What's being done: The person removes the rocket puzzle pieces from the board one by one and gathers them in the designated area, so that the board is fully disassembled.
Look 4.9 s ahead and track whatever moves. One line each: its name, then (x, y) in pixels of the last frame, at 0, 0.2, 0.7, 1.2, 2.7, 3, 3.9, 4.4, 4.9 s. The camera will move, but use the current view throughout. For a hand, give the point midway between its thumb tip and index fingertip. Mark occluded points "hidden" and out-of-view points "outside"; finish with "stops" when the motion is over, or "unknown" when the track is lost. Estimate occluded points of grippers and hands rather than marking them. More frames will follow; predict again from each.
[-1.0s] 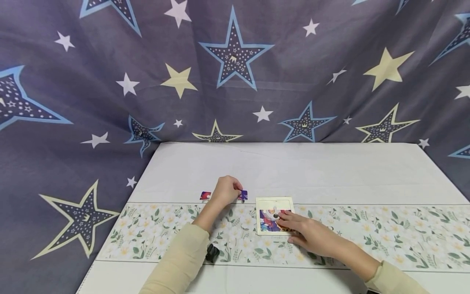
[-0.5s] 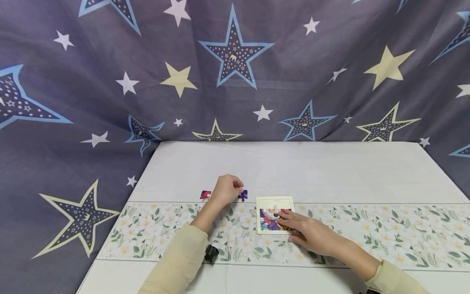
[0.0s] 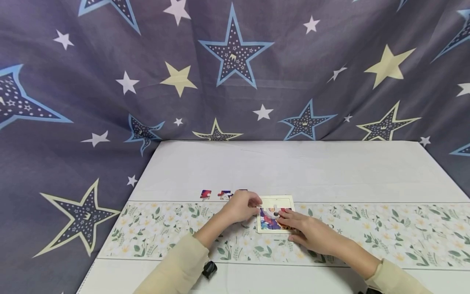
white and purple puzzle piece: (265, 212) (265, 212) (267, 212) (267, 213) (267, 207) (259, 205) (229, 208) (208, 208) (203, 210)
left hand: (256, 206) (259, 211) (260, 211) (262, 214) (258, 204) (250, 200) (222, 203) (203, 202) (196, 206)

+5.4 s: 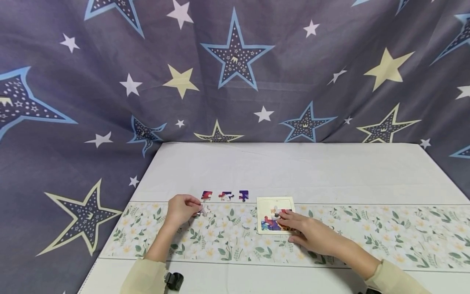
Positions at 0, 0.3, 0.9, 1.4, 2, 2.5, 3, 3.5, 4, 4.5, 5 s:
left hand: (196, 205) (197, 205) (197, 205) (197, 205) (205, 200) (245, 205) (270, 212) (271, 213) (271, 214) (272, 211) (276, 208)

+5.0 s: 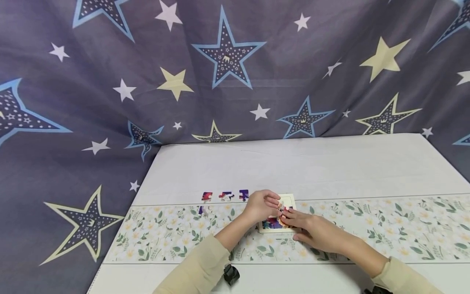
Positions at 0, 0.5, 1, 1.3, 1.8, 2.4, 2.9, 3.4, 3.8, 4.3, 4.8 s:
puzzle piece with round rocket window: (282, 207) (281, 208) (267, 211) (253, 212) (230, 214) (224, 211) stops
left hand: (275, 206) (273, 207) (260, 209) (246, 210) (224, 212) (216, 210) stops

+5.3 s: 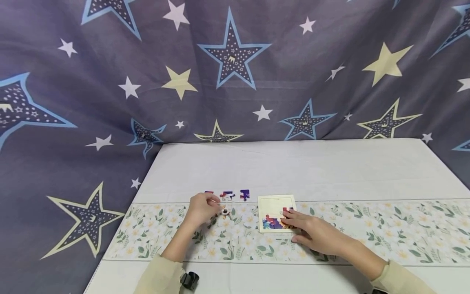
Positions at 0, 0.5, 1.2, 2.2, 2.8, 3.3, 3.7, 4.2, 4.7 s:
red and purple puzzle piece: (288, 210) (288, 210) (288, 210) (290, 210) (289, 212) (291, 211) (291, 211) (290, 210) (278, 195)
left hand: (217, 204) (238, 199) (272, 208) (282, 208) (282, 209) (282, 208) (282, 207) (282, 204) (270, 192)

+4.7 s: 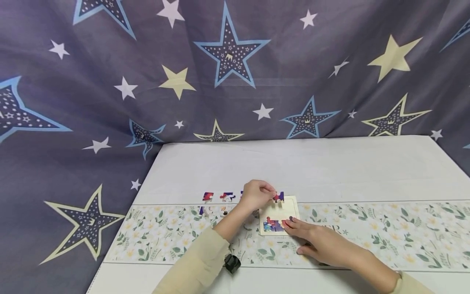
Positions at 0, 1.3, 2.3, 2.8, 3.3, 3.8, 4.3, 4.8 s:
red and purple puzzle piece: (278, 197) (246, 210) hidden hidden hidden hidden hidden hidden
left hand: (271, 193) (240, 206) (251, 208) (261, 215) (264, 218) stops

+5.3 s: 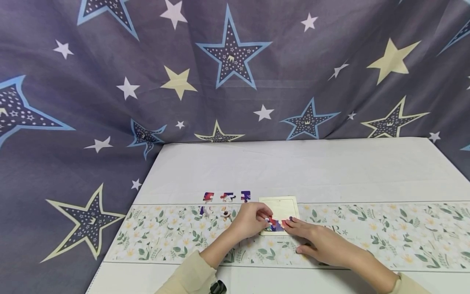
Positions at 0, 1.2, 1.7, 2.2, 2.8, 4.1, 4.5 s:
blue and red corner puzzle piece: (271, 223) (272, 221) (261, 216) (245, 218) (222, 226) (204, 227) (202, 227)
left hand: (265, 219) (265, 218) (254, 212) (238, 213) (216, 220) (197, 224) (197, 225)

